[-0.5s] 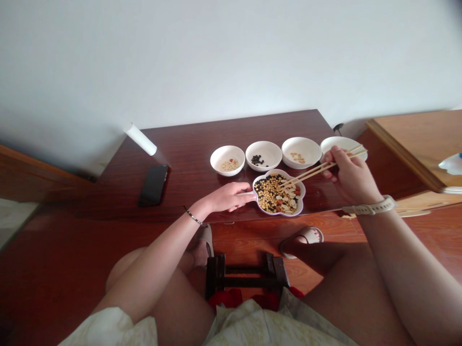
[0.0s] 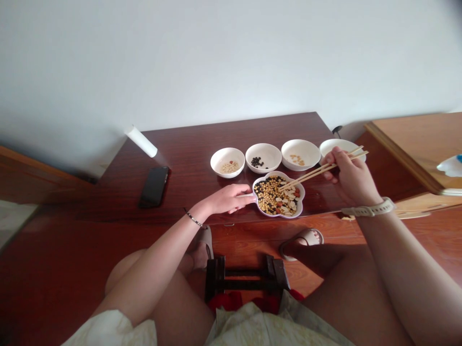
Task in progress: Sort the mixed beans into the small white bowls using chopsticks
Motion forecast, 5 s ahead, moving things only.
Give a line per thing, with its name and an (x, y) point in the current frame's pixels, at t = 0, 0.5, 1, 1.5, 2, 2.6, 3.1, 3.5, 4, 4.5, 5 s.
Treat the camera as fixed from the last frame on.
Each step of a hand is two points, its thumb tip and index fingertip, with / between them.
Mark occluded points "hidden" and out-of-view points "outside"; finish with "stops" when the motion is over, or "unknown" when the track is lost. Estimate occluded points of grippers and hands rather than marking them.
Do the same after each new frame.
pair of wooden chopsticks: (323, 169) (326, 167) (321, 170) (342, 162) (340, 161) (318, 170) (320, 169) (319, 169) (317, 172) (321, 169) (321, 169)
right hand: (333, 146)/(331, 164) (336, 145)/(335, 162) (330, 149)/(327, 166) (358, 141)/(359, 154) (350, 143)/(349, 157) (330, 147)/(324, 165) stops

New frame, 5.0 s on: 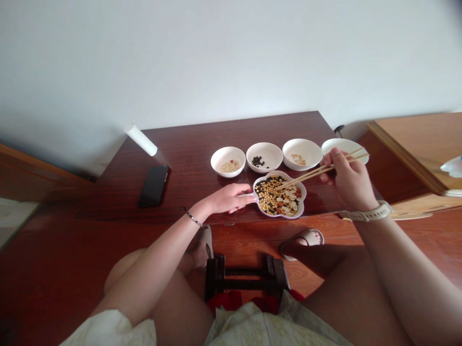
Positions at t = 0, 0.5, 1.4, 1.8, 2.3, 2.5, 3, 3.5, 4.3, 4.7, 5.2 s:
pair of wooden chopsticks: (322, 169) (320, 170) (320, 169) (359, 155) (320, 171) (319, 172) (319, 172) (325, 169) (335, 165) (321, 171) (322, 171)
right hand: (332, 148)/(327, 166) (332, 149)/(325, 166) (332, 148)/(328, 165) (384, 137)/(373, 152) (330, 150)/(329, 166) (328, 151)/(325, 168) (328, 150)/(325, 168) (334, 147)/(332, 164) (349, 143)/(345, 160) (329, 152)/(325, 169) (331, 150)/(327, 168)

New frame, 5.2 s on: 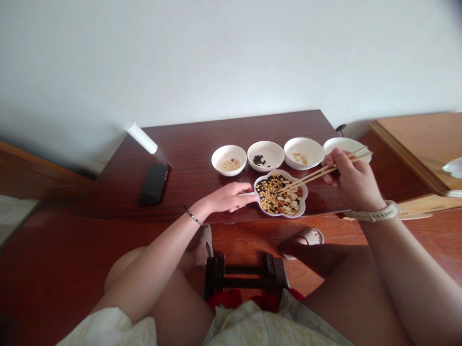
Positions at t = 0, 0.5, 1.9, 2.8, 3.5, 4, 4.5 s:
pair of wooden chopsticks: (324, 170) (329, 169) (324, 171) (325, 170) (301, 155) (283, 151) (302, 173)
right hand: (333, 149)/(330, 167) (338, 147)/(336, 163) (333, 150)/(329, 167) (335, 148)/(332, 165) (317, 129)/(318, 145) (299, 124)/(298, 143) (310, 149)/(311, 163)

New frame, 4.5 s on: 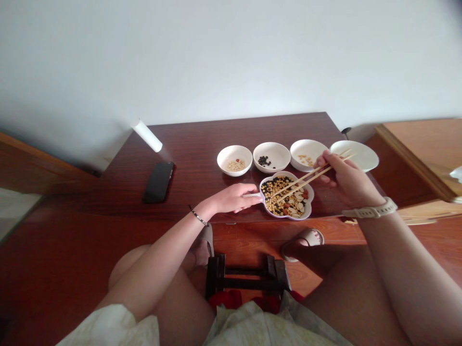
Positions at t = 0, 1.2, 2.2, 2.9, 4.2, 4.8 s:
pair of wooden chopsticks: (313, 175) (318, 173) (291, 155) (327, 175) (320, 179) (323, 178)
right hand: (323, 151)/(323, 165) (326, 148)/(327, 166) (311, 135)/(304, 150) (339, 147)/(330, 166) (329, 153)/(325, 173) (333, 152)/(329, 171)

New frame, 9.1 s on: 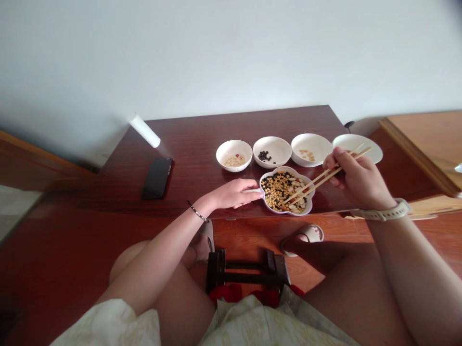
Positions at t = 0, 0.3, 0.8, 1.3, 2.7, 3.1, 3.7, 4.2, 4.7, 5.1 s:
pair of wooden chopsticks: (326, 175) (325, 175) (326, 174) (328, 173) (380, 150) (327, 170) (323, 170) (340, 161) (369, 153) (336, 162)
right hand: (335, 148)/(329, 169) (334, 148)/(328, 169) (336, 147)/(329, 168) (340, 146)/(330, 167) (427, 126)/(397, 148) (341, 144)/(332, 162) (335, 145)/(327, 165) (360, 134)/(351, 156) (402, 126)/(383, 149) (356, 136)/(344, 156)

